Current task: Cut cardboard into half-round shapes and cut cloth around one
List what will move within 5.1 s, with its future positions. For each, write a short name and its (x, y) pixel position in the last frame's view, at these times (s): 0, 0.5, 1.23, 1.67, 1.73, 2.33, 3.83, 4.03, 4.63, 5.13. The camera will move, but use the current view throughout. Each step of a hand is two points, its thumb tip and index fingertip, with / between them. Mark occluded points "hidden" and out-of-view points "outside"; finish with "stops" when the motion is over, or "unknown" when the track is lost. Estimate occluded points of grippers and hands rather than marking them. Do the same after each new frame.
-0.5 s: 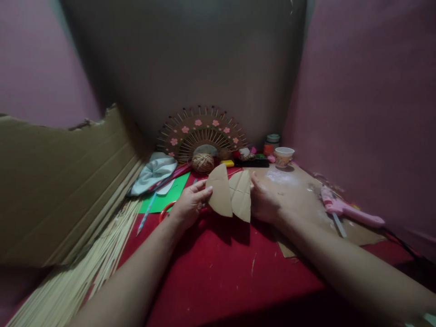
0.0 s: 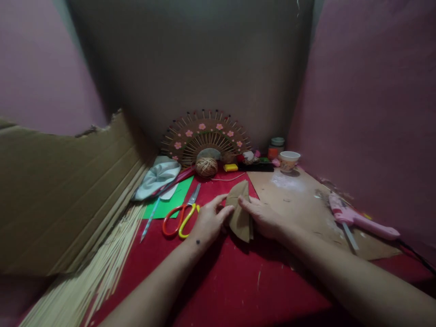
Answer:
half-round cardboard piece with printed back: (238, 211) (241, 211) (243, 204) (303, 206) (302, 210) (292, 208) (288, 208) (285, 210) (286, 211) (287, 215)
creased half-round cardboard piece: (250, 223) (254, 223) hidden hidden hidden (292, 201) (288, 202) (285, 203) (285, 204) (285, 207)
left hand: (235, 207)/(233, 197) (236, 206)/(235, 204) (232, 203)/(238, 188) (296, 209)/(306, 205) (299, 209)/(307, 205) (281, 211)/(287, 209) (280, 206)/(277, 198) (269, 217)/(274, 208) (267, 215)/(271, 214) (262, 213)/(267, 211)
right hand: (238, 198)/(229, 200) (236, 202)/(227, 205) (244, 198)/(236, 188) unknown

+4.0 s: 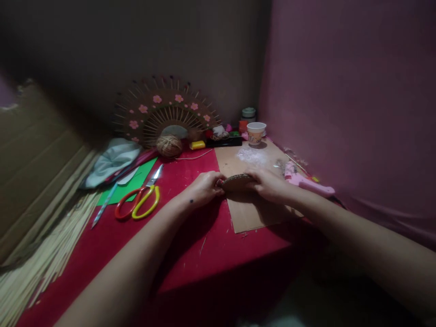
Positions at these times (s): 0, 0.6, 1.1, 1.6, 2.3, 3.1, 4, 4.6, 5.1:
half-round cardboard piece with printed back: (238, 183) (238, 184) (238, 188) (240, 185) (248, 184) (246, 185) (178, 175) (156, 168) (161, 184)
creased half-round cardboard piece: (238, 177) (237, 178) (237, 181) (240, 179) (248, 177) (246, 177) (219, 179) (201, 179) (190, 207)
left hand: (222, 191)/(228, 183) (221, 190)/(225, 189) (216, 189)/(222, 186) (232, 194)/(230, 191) (231, 191)/(229, 190) (232, 192)/(229, 192) (172, 191)/(172, 195) (163, 177)/(157, 185) (141, 176)/(142, 173)
right hand: (248, 185)/(241, 186) (248, 186)/(242, 186) (250, 186)/(246, 187) (250, 186)/(243, 187) (275, 182)/(265, 177) (271, 189)/(270, 190) (192, 173)/(194, 171) (209, 172)/(212, 167) (196, 183)/(200, 181)

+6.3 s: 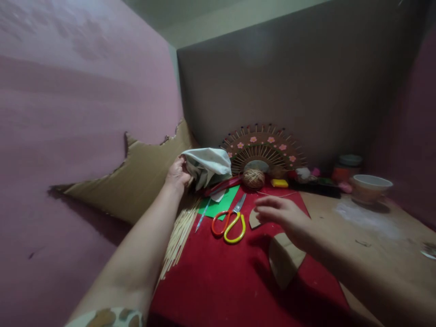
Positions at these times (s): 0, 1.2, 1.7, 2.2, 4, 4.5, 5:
mint-green floral cloth: (207, 166) hidden hidden hidden (309, 223) (308, 231) (308, 227)
bunch of bamboo sticks: (179, 232) (179, 232) (178, 241) (175, 237) (160, 266) stops
left hand: (185, 151)/(189, 151) (185, 169)/(188, 163) (193, 218)/(196, 206) (186, 228)/(192, 224) (242, 184)/(245, 184) (337, 256)/(316, 228) (321, 248)/(314, 231)

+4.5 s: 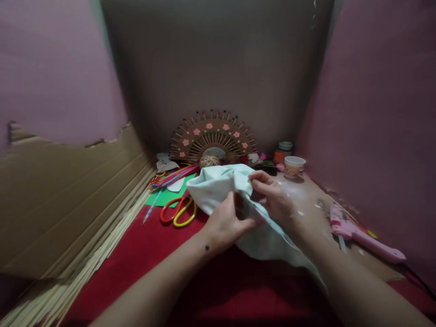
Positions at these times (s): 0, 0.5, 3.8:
mint-green floral cloth: (242, 204) (244, 201) (223, 253)
left hand: (258, 219)/(248, 201) (249, 216)/(247, 204) (243, 157)/(230, 87)
right hand: (252, 182)/(254, 178) (235, 197)/(232, 193) (252, 130)/(246, 133)

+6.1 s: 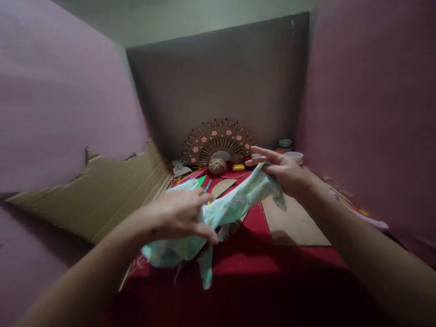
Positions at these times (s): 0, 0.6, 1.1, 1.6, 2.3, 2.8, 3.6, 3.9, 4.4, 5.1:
creased half-round cardboard piece: hidden (237, 218) (237, 218) (237, 218) (235, 218) (251, 217) (240, 201) (243, 198) (232, 205) (228, 221)
mint-green floral cloth: (211, 218) (199, 200) (209, 111) (215, 182) (207, 178) (205, 178) (212, 189) (210, 190) (215, 193) (212, 194)
left hand: (217, 237)/(216, 204) (185, 156)/(181, 158) (150, 86)/(155, 83) (182, 203)/(185, 204) (223, 181)/(224, 188) (221, 191)/(227, 190) (225, 208)/(224, 204) (237, 228)/(234, 217) (214, 231)/(219, 233) (187, 231)/(189, 236)
right hand: (263, 171)/(252, 150) (243, 154)/(242, 159) (258, 85)/(257, 100) (255, 207)/(241, 212) (244, 227)/(227, 219) (255, 222)/(236, 206) (239, 208)/(240, 199) (240, 198)/(237, 198) (232, 211)/(235, 204) (228, 229)/(232, 218)

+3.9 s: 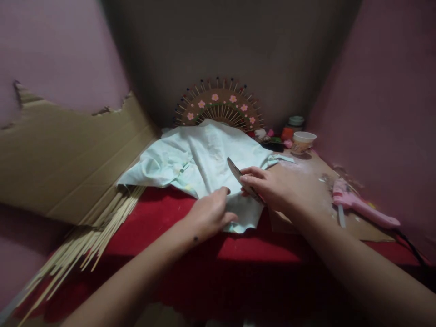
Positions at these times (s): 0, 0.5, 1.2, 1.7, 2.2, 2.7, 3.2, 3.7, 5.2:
creased half-round cardboard piece: (242, 178) (229, 185) (221, 201) (236, 207) (236, 205) (237, 203) (253, 208) (255, 211) (246, 208)
left hand: (232, 211)/(229, 198) (206, 214)/(212, 216) (174, 210)/(176, 216) (234, 215)/(234, 193) (232, 214)/(232, 193) (233, 212)/(230, 193) (252, 217)/(248, 197) (256, 221)/(253, 201) (247, 216)/(244, 196)
right hand: (241, 179)/(237, 178) (229, 192)/(233, 185) (222, 211)/(228, 199) (256, 203)/(254, 190) (253, 197)/(253, 194) (275, 208)/(267, 198) (277, 207)/(267, 199) (280, 207)/(270, 201) (285, 205)/(273, 202)

